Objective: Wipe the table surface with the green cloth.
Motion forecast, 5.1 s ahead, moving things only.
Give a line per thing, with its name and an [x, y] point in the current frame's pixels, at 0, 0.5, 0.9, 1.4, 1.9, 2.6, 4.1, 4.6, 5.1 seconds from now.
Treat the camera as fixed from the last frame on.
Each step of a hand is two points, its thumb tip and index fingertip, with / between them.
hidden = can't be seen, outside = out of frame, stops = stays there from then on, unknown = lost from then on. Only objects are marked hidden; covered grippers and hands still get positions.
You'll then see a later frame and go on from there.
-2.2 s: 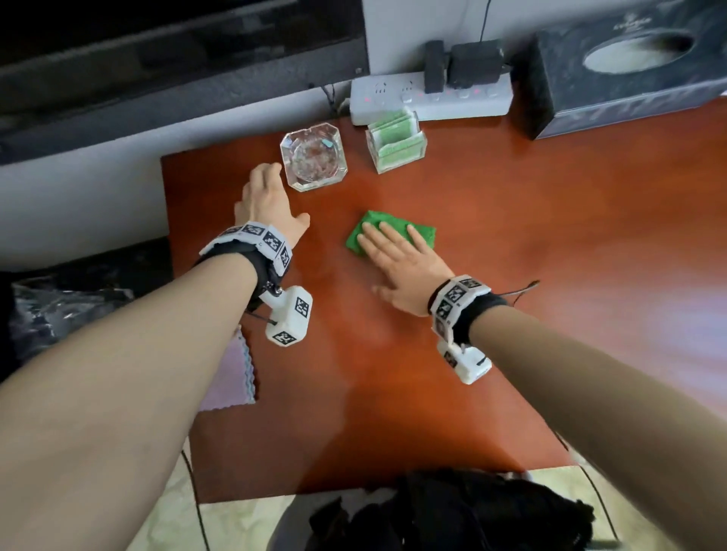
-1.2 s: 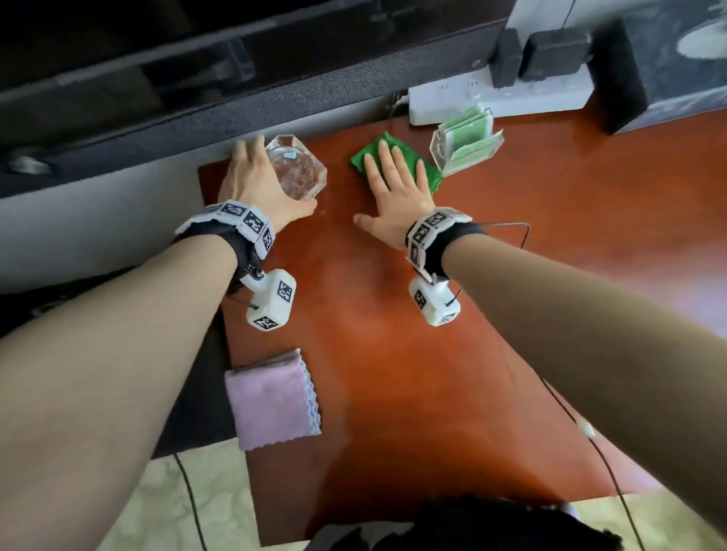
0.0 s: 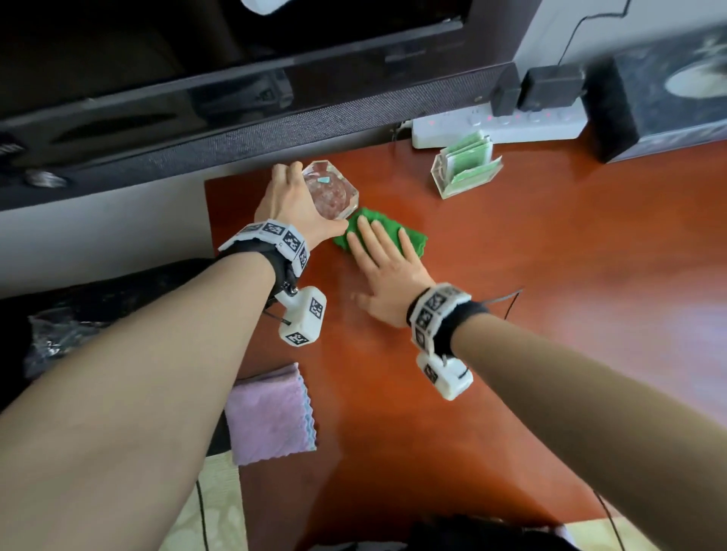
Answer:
green cloth: [382, 235] [390, 266] [374, 252] [320, 244] [324, 192] [227, 213] [375, 358] [357, 276] [395, 468]
clear glass ashtray: [328, 191] [404, 176] [394, 179] stops
left hand: [349, 224]/[301, 170] [414, 214]/[386, 156] [341, 216]/[314, 176] [341, 273]/[318, 234] [348, 221]/[339, 181] [260, 233]/[235, 199] [407, 398]/[388, 345] [393, 309]/[373, 264] [437, 513]/[407, 450]
right hand: [351, 297]/[351, 233] [356, 325]/[340, 277] [345, 310]/[336, 254] [371, 282]/[361, 230] [384, 303]/[401, 232] [386, 305]/[400, 228] [405, 307]/[400, 232] [452, 307]/[418, 257] [483, 364]/[457, 313]

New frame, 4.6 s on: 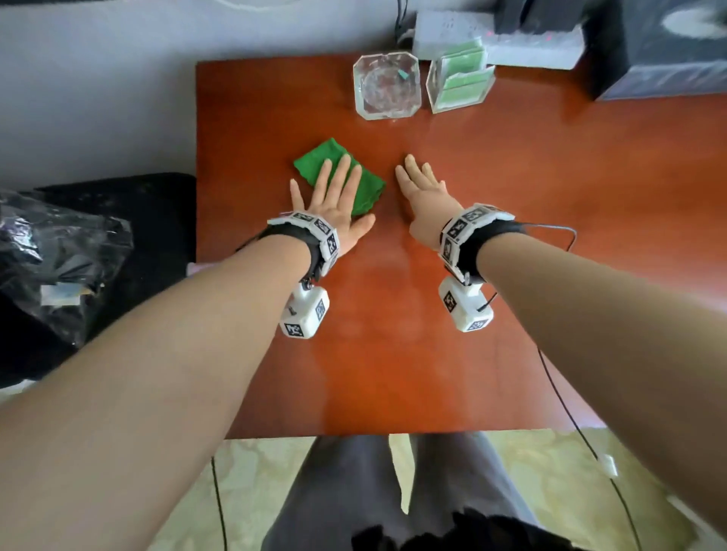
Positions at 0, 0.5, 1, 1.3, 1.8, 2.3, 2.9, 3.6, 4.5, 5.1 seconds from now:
green cloth: [338, 176] [348, 361] [352, 370] [344, 376] [267, 452] [221, 475] [258, 473] [433, 463] [572, 455] [575, 442]
left hand: [370, 215]/[356, 168] [382, 407]/[363, 348] [366, 397]/[358, 346] [257, 421]/[243, 376] [209, 451]/[219, 405] [215, 463]/[221, 410] [219, 468]/[223, 411] [397, 455]/[407, 401] [429, 455]/[427, 400] [504, 455]/[523, 402]
right hand: [426, 219]/[402, 167] [447, 279]/[431, 227] [393, 369]/[357, 333] [379, 392]/[344, 348] [295, 453]/[281, 418] [249, 450]/[248, 415] [303, 451]/[285, 419] [457, 440]/[441, 417] [596, 448]/[577, 434] [589, 445]/[581, 437]

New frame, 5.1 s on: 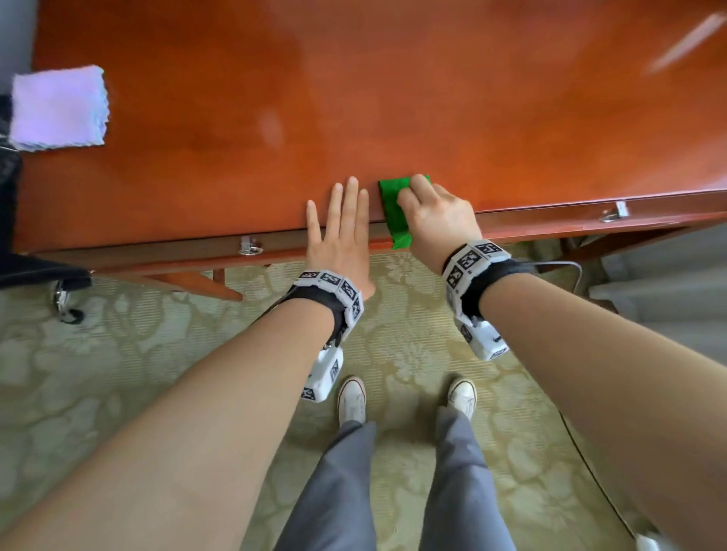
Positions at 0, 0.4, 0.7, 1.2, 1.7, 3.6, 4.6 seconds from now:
green cloth: [398, 208] [520, 199] [600, 193] [662, 186] outside outside hidden
left hand: [362, 276]/[358, 193] [382, 272]/[357, 194] [414, 257]/[376, 185] [602, 254]/[619, 172] [596, 260]/[621, 171] unknown
right hand: [428, 232]/[414, 219] [545, 220]/[531, 199] [620, 213]/[604, 191] [671, 203]/[659, 183] outside outside unknown

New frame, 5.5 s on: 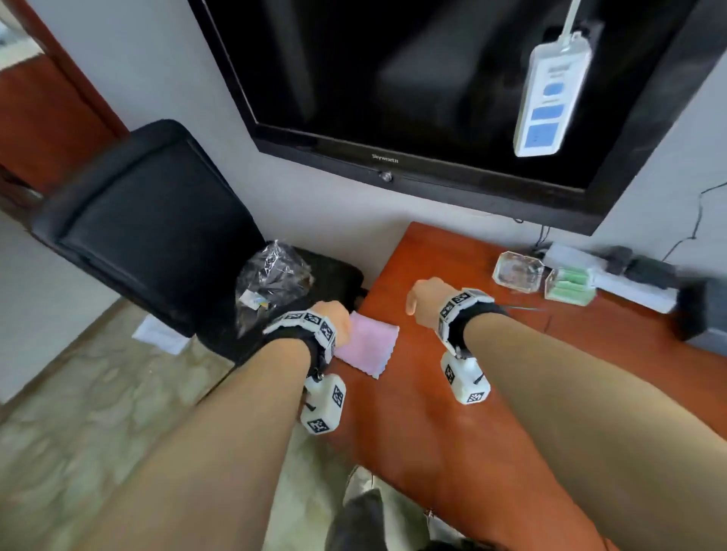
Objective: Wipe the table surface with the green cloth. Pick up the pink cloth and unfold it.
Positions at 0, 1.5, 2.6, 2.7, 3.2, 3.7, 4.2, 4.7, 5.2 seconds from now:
pink cloth with pale grey-green reverse: [367, 343] [364, 342] [429, 292] [426, 283] [433, 272] [442, 241] [424, 324] [418, 360] [426, 350]
left hand: [338, 336]/[344, 339] [352, 318]/[354, 318] [409, 269]/[400, 267] [406, 252]/[402, 253] [396, 245]/[369, 250] [391, 198]/[400, 196] [364, 310]/[375, 320] [356, 349]/[363, 356] [389, 306]/[395, 307]
right hand: [426, 316]/[410, 314] [385, 320]/[383, 332] [439, 225]/[450, 235] [446, 218]/[459, 230] [505, 224]/[506, 234] [526, 222]/[514, 228] [485, 337]/[482, 342] [454, 396]/[459, 399] [491, 350]/[482, 354]

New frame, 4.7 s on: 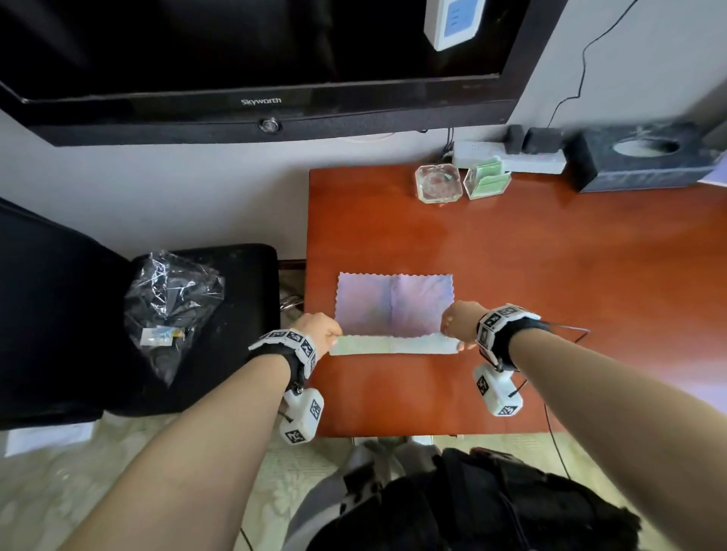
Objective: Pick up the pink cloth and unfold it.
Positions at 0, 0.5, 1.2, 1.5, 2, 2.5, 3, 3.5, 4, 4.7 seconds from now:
pink cloth with pale grey-green reverse: [394, 312] [395, 298] [394, 298] [395, 306] [399, 323] [411, 321] [413, 321] [419, 340] [421, 350] [421, 340]
left hand: [330, 335]/[338, 338] [339, 273]/[344, 271] [395, 304]/[398, 301] [353, 309]/[326, 301] [355, 305]/[345, 296] [375, 282]/[383, 275] [387, 315]/[393, 313] [405, 365]/[406, 340] [394, 371]/[392, 333] [454, 371]/[432, 332]
right hand: [445, 328]/[446, 327] [455, 270]/[446, 276] [447, 286]/[448, 280] [450, 296]/[450, 299] [448, 344]/[458, 329] [410, 269]/[399, 263] [434, 301]/[423, 294] [451, 347]/[441, 333] [456, 358]/[444, 340] [458, 344]/[454, 303]

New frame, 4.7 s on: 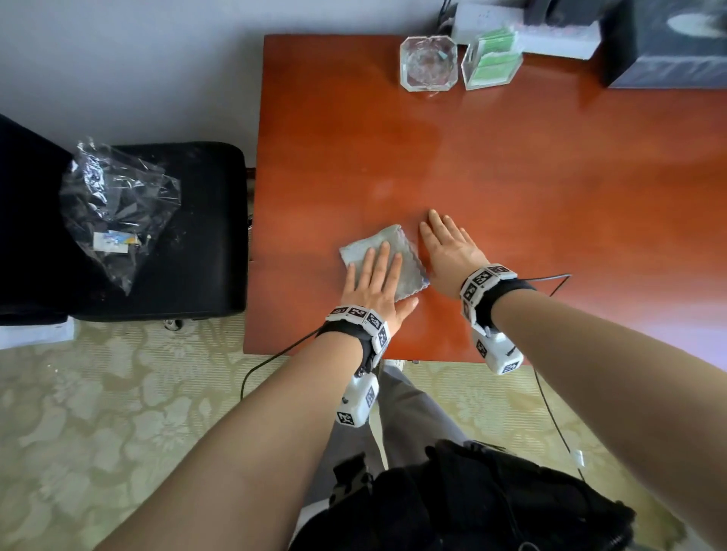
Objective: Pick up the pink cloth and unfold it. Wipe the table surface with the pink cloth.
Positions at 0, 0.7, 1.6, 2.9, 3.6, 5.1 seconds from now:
pink cloth with pale grey-green reverse: [383, 260] [342, 211] [341, 167] [291, 52] [356, 58] [333, 95]
left hand: [415, 296]/[397, 252] [360, 244]/[357, 203] [303, 187]/[284, 116] [303, 177]/[283, 115] [308, 195]/[284, 116] [311, 192]/[285, 116]
right hand: [425, 267]/[426, 220] [427, 257]/[425, 231] [305, 201]/[327, 153] [269, 79]/[273, 47] [336, 69]/[341, 41] [309, 120]/[315, 78]

